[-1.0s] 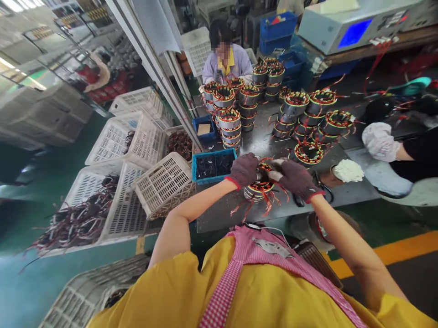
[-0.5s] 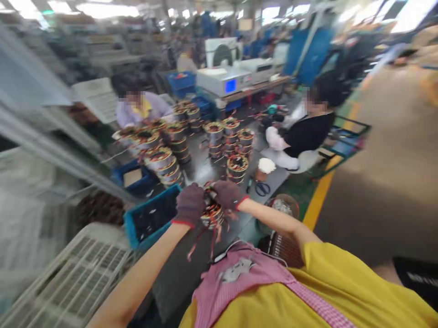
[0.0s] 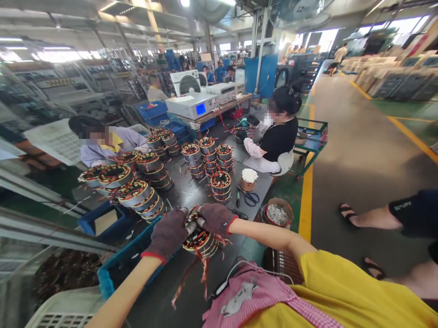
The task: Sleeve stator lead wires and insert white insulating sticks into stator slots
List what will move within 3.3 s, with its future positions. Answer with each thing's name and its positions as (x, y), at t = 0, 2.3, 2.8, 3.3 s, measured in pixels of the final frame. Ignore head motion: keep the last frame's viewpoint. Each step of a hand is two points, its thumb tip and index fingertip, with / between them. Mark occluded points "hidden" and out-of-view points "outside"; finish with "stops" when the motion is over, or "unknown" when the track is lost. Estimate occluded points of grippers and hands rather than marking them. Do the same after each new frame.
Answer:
wound stator with red leads: (197, 231) (199, 233) (200, 223) (201, 215)
left hand: (186, 223)/(186, 221) (202, 246)/(204, 244) (185, 241)/(181, 244) (199, 228)/(204, 228)

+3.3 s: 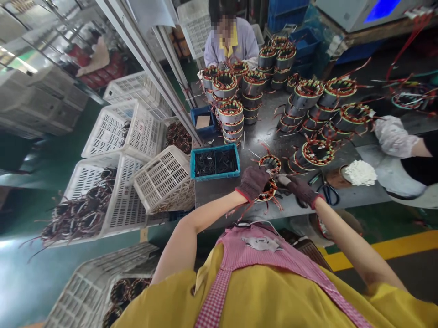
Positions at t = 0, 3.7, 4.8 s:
wound stator with red leads: (264, 188) (272, 169) (274, 161)
left hand: (263, 176)/(265, 179) (229, 174)/(225, 173) (246, 187)/(241, 186)
right hand: (276, 176)/(271, 177) (276, 170)/(274, 171) (280, 169)/(276, 168)

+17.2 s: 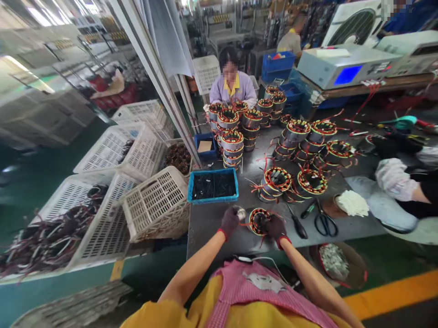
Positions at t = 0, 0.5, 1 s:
wound stator with red leads: (260, 221) (291, 175) (279, 170)
right hand: (267, 222)/(266, 223) (293, 183)/(295, 183) (294, 176)/(297, 171)

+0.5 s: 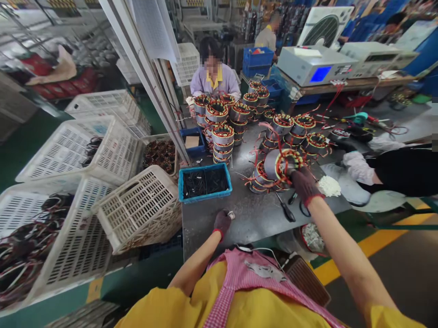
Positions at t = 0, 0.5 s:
wound stator with red leads: (283, 166) (271, 162)
right hand: (285, 173)/(286, 172) (286, 166)/(287, 162)

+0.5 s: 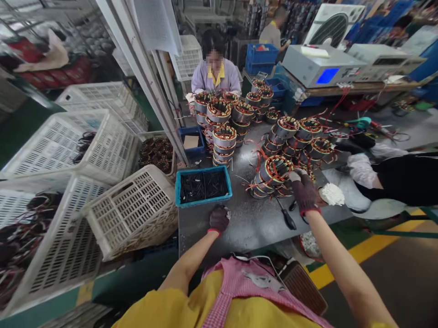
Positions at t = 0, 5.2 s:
left hand: (227, 214)/(227, 214) (274, 185)/(271, 178)

